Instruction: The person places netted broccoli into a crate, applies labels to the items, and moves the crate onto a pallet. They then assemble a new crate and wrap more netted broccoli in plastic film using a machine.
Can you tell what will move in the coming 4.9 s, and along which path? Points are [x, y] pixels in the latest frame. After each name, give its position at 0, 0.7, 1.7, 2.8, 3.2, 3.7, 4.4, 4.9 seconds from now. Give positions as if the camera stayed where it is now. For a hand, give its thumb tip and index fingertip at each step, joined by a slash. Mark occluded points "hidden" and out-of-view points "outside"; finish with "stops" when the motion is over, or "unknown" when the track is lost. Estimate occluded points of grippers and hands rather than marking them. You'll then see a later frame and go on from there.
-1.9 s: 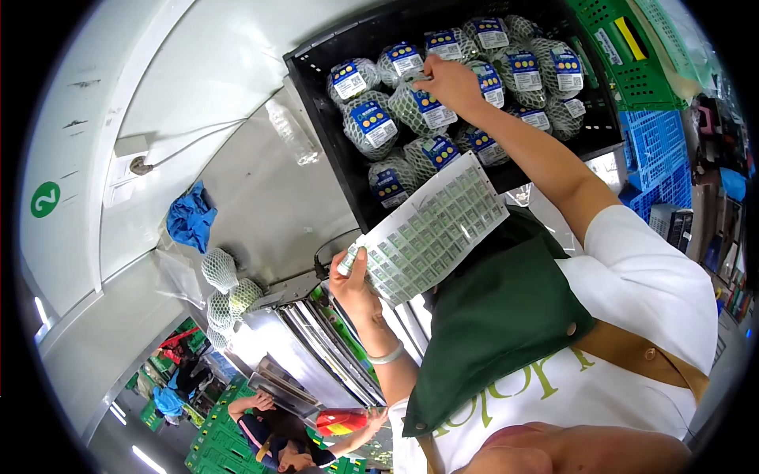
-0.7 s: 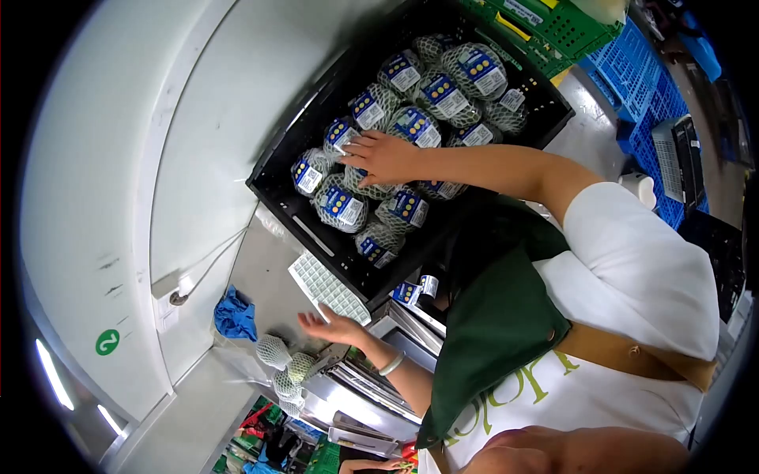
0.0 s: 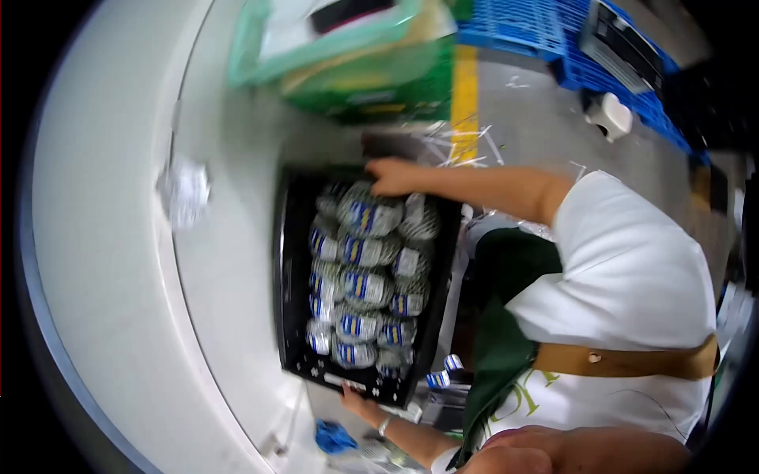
black crate of labeled broccoli: [368, 282] [393, 259] [476, 209] [494, 149] [492, 143] [491, 143] [518, 132] [518, 132]
left hand: [342, 384]/[347, 384] [314, 315]/[310, 316] [361, 122]/[363, 123] [376, 113]/[383, 102] [381, 107]/[385, 97] [388, 97]/[391, 75] [376, 180]/[380, 178] [521, 289]/[522, 287]
right hand: [378, 192]/[370, 175] [594, 278]/[597, 229] [485, 354]/[509, 355] [545, 256]/[545, 257] [545, 245]/[545, 248] [548, 252]/[563, 249] [456, 388]/[457, 388] [544, 302]/[548, 300]

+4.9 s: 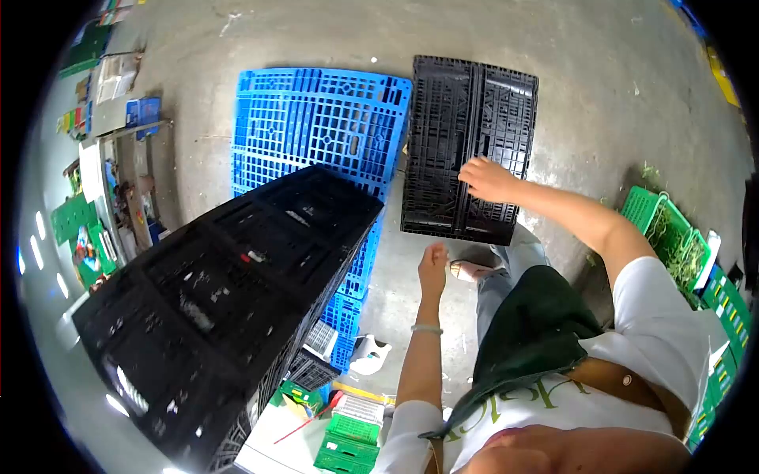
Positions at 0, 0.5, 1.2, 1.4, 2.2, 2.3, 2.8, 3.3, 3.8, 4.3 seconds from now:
empty black folding crate: [470, 148] [473, 149] [482, 160] [482, 168] [427, 310] [415, 322] [425, 330] [434, 323] [435, 320] [424, 319]
left hand: [443, 252]/[442, 245] [483, 189]/[467, 173] [476, 182]/[466, 172] [479, 197]/[472, 186] [464, 367]/[459, 360] [455, 370]/[443, 365] [450, 376]/[442, 366] [456, 377]/[449, 364] [459, 371]/[456, 359] [462, 396]/[465, 390]
right hand: [468, 190]/[463, 181] [421, 167]/[418, 158] [474, 130]/[467, 119] [482, 145]/[473, 132] [408, 357]/[403, 349] [408, 371]/[399, 362] [443, 356]/[436, 356] [426, 304]/[430, 311] [430, 329]/[440, 324] [443, 353]/[440, 348]

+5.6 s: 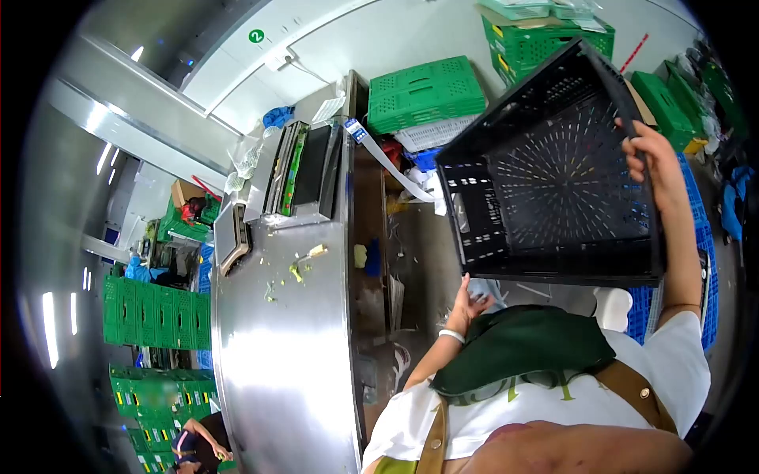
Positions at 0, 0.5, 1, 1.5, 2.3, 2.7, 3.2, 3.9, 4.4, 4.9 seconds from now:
empty black folding crate: [551, 178] [470, 97] [439, 84] [407, 64] [388, 67] [379, 69] stops
broccoli in white foam net: hidden hidden [261, 142] [261, 142] [263, 158] [246, 160] [260, 171] [260, 177] [260, 177] [257, 161]
clear plastic wrapping film: hidden [288, 167] [288, 167] [288, 167] [288, 167] [288, 167] [288, 167] [284, 168] [261, 180] [263, 165]
left hand: [470, 275]/[478, 283] [386, 138]/[386, 140] [349, 117]/[354, 117] [275, 153]/[277, 152] [246, 168]/[248, 168] [241, 160]/[227, 172] [255, 172]/[252, 180] [275, 192]/[277, 195] [248, 189]/[251, 190] [260, 156]/[249, 165]
right hand: [636, 138]/[621, 126] [508, 27]/[508, 21] [469, 28]/[472, 30] [347, 72]/[338, 67] [264, 154]/[255, 156] [244, 152]/[236, 158] [257, 157]/[250, 155] [283, 137]/[287, 136] [251, 162]/[254, 162] [256, 151]/[264, 152]

